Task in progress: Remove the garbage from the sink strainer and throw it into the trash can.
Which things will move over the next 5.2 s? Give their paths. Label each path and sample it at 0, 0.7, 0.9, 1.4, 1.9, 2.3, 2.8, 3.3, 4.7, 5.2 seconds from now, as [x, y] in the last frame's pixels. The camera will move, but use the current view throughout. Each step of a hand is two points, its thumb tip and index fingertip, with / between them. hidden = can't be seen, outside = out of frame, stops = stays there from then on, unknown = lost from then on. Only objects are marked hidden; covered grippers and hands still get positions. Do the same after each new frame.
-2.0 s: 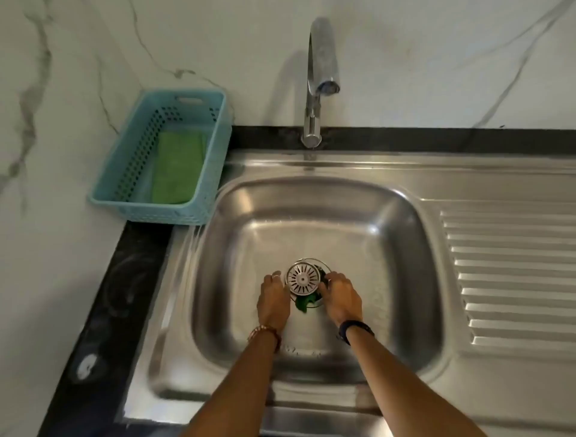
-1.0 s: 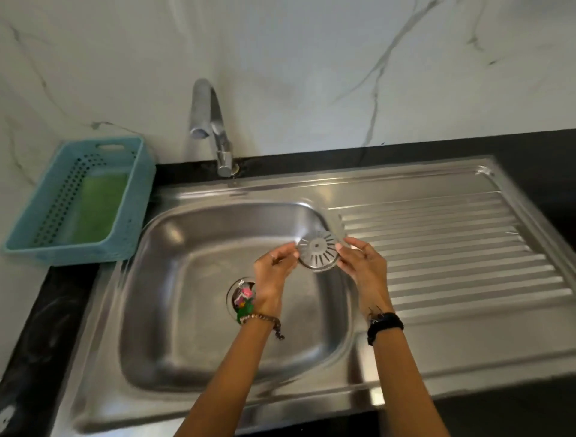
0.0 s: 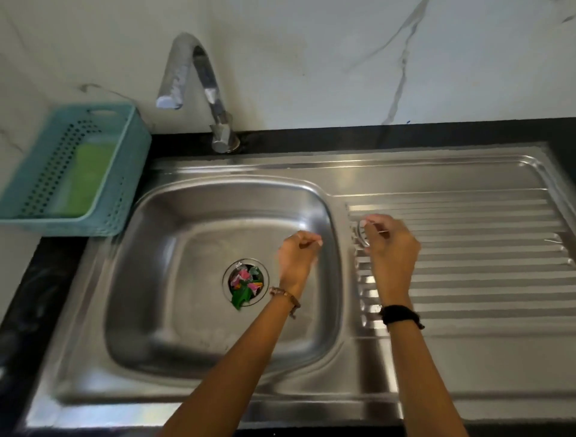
large green printed wrapper: [240, 296] [246, 288] [242, 286] [160, 336] outside outside hidden hidden hidden outside
white foil wrapper scrap: hidden hidden [249, 280] [180, 319] outside outside hidden hidden hidden hidden
silver-grey wrapper scrap: hidden hidden hidden hidden hidden hidden hidden hidden [206, 279] outside
pink and yellow wrapper: [244, 275] [244, 275] [244, 275] [244, 275] [244, 275] [244, 275] [244, 275] [244, 275] [229, 259] outside
left hand: [317, 243]/[320, 240] [235, 289]/[237, 282] [230, 288]/[231, 286] [142, 364]/[137, 362] outside outside outside outside [199, 276]/[199, 281] outside
right hand: [366, 222]/[364, 219] [254, 278]/[252, 273] [255, 272]/[255, 274] [181, 318]/[187, 313] outside outside outside outside [227, 259]/[229, 267] outside

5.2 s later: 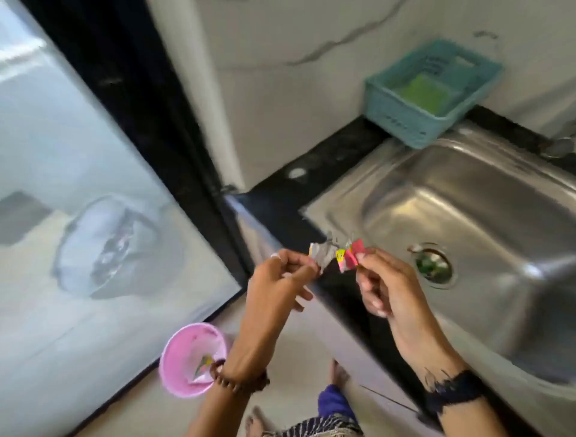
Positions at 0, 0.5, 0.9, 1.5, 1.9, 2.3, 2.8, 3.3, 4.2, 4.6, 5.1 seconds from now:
silver-grey wrapper scrap: [321, 254] [143, 370] [181, 369] hidden hidden hidden hidden hidden hidden hidden hidden
pink and yellow wrapper: [350, 256] [160, 358] [193, 363] hidden hidden hidden hidden hidden hidden hidden hidden
green and orange wrapper scrap: hidden hidden hidden hidden hidden hidden [436, 265] [463, 261] [445, 240] [443, 239] [416, 238]
left hand: [312, 270]/[317, 270] [143, 381]/[142, 385] [187, 372]/[184, 369] [164, 309]/[164, 312] [363, 220]/[373, 239] [447, 229]/[441, 233] [417, 245]/[414, 247] [418, 246]/[418, 244] [394, 242]/[390, 235] [402, 239]/[391, 234] [382, 236]/[385, 229]
right hand: [355, 256]/[353, 269] [160, 357]/[169, 363] [195, 361]/[200, 362] [173, 296]/[168, 306] [404, 213]/[393, 223] [493, 249]/[488, 253] [451, 262]/[447, 259] [458, 260]/[459, 267] [443, 241]/[448, 250] [444, 242]/[447, 248] [413, 243]/[415, 252]

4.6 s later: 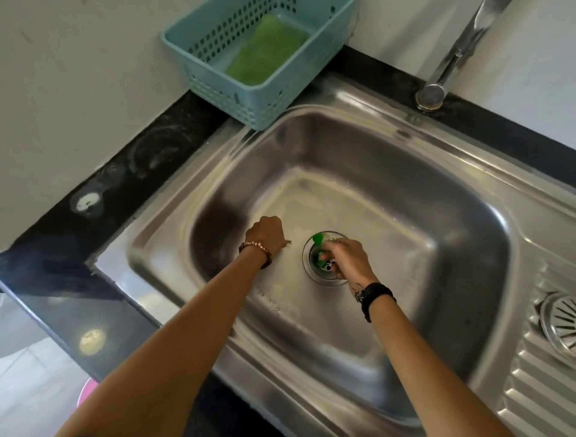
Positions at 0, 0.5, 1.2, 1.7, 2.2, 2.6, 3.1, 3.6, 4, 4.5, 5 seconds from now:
small white and brown wrapper scrap: [286, 242] [222, 240] [116, 425] [150, 388] [177, 359] [194, 340] stops
green and orange wrapper scrap: [319, 239] [152, 332] outside [110, 401] hidden hidden hidden hidden hidden hidden hidden
narrow green wrapper scrap: hidden hidden hidden hidden hidden hidden hidden [328, 255] [324, 241] [310, 229] [256, 207]
green and clear wrapper scrap: hidden hidden hidden hidden hidden hidden hidden hidden hidden [316, 238] [278, 219]
left hand: [285, 239]/[276, 234] [84, 348]/[78, 343] outside [102, 420]/[104, 410] [74, 421]/[68, 423] outside [189, 348]/[147, 419] [322, 252]/[316, 250] [318, 244]/[312, 241] [305, 237]/[307, 242] [258, 222]/[260, 226]
right hand: [321, 241]/[322, 251] [156, 337]/[153, 356] outside [118, 389]/[117, 396] [97, 403]/[87, 414] [79, 421]/[67, 435] [202, 338]/[168, 377] [351, 266]/[344, 275] [346, 257]/[341, 260] [328, 241]/[315, 244] [290, 218]/[280, 220]

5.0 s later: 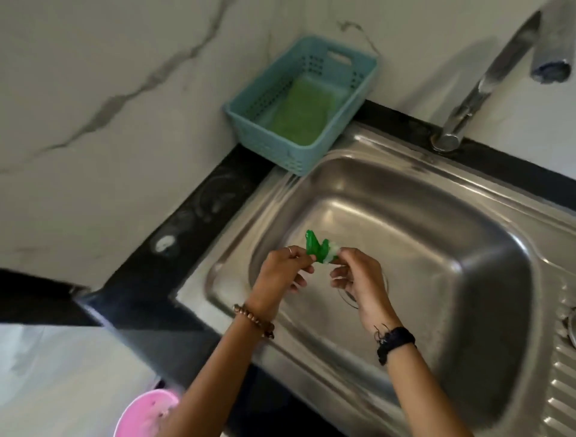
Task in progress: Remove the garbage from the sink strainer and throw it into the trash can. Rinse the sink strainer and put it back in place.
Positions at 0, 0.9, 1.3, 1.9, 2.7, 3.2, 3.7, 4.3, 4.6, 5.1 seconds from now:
round steel sink strainer: [572, 326] [572, 326] [572, 326] [572, 326] [572, 326] [572, 326] [561, 330] [398, 200] [400, 210] [402, 215]
narrow green wrapper scrap: [311, 242] outside outside hidden hidden hidden hidden hidden hidden hidden
green and clear wrapper scrap: [328, 251] outside outside hidden hidden hidden hidden hidden hidden hidden
left hand: [312, 255]/[316, 259] outside outside outside [393, 354]/outside [569, 331]/outside [554, 321]/[558, 327] [394, 186]/[394, 185] [392, 190]/[395, 192] [391, 206]/[400, 215]
right hand: [338, 250]/[329, 252] outside [139, 430]/outside outside [425, 374]/[404, 432] outside [548, 332]/outside [449, 129]/[470, 121] [442, 137]/[455, 109] [415, 203]/[409, 205]

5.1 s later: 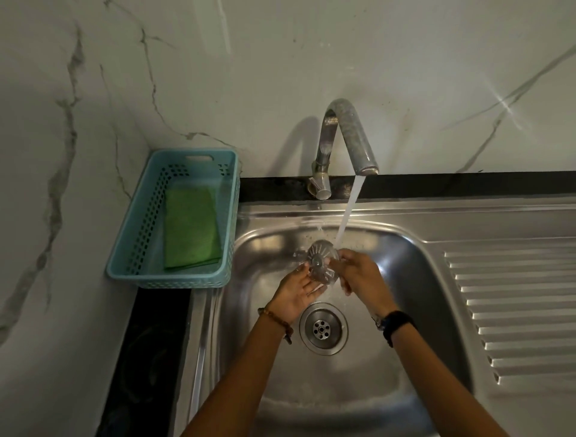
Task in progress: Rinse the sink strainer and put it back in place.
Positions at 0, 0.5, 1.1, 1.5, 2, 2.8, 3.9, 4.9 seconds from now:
round steel sink strainer: [322, 261] [331, 270] [320, 272] [331, 265] [326, 262] [331, 263] [329, 313] [322, 329]
left hand: [311, 264]/[321, 265] [317, 272]/[317, 267] [303, 275]/[303, 278] [313, 272]/[318, 271] [315, 272]/[318, 263] [316, 296]/[324, 295] [314, 325]/[311, 320] [317, 340]/[310, 328]
right hand: [328, 260]/[324, 262] [345, 257]/[341, 243] [336, 259]/[331, 257] [346, 256]/[344, 257] [344, 242]/[335, 239] [330, 166]/[316, 184] [338, 310]/[345, 301] [330, 333]/[328, 324]

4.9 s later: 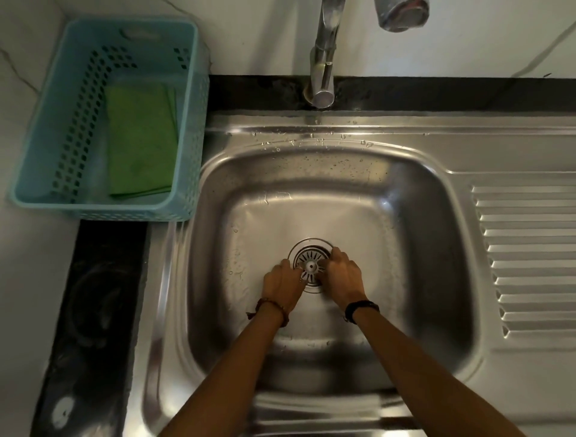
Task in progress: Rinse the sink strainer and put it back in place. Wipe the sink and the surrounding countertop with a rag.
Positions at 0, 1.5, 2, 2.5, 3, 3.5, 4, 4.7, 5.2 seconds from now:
green cleaning rag: [141, 140] [127, 126] outside [285, 211] [418, 211] [322, 175] [247, 139] [233, 126] [329, 135]
light blue plastic basket: [117, 120] [136, 129] [126, 132] [126, 132] [126, 132] [126, 124] [122, 108] [117, 111] [109, 116]
left hand: [305, 277]/[299, 265] [108, 167]/[83, 145] outside [135, 174]/[240, 165] [348, 219]/[353, 210] [190, 165]/[161, 164] [172, 143]/[163, 173] [176, 145]/[166, 162] [202, 160]/[150, 105]
right hand: [320, 271]/[320, 261] [126, 146]/[150, 97] outside [355, 164]/[338, 167] [407, 199]/[383, 191] [329, 179]/[324, 163] [180, 157]/[207, 124] [210, 162]/[210, 129] [309, 160]/[319, 128]

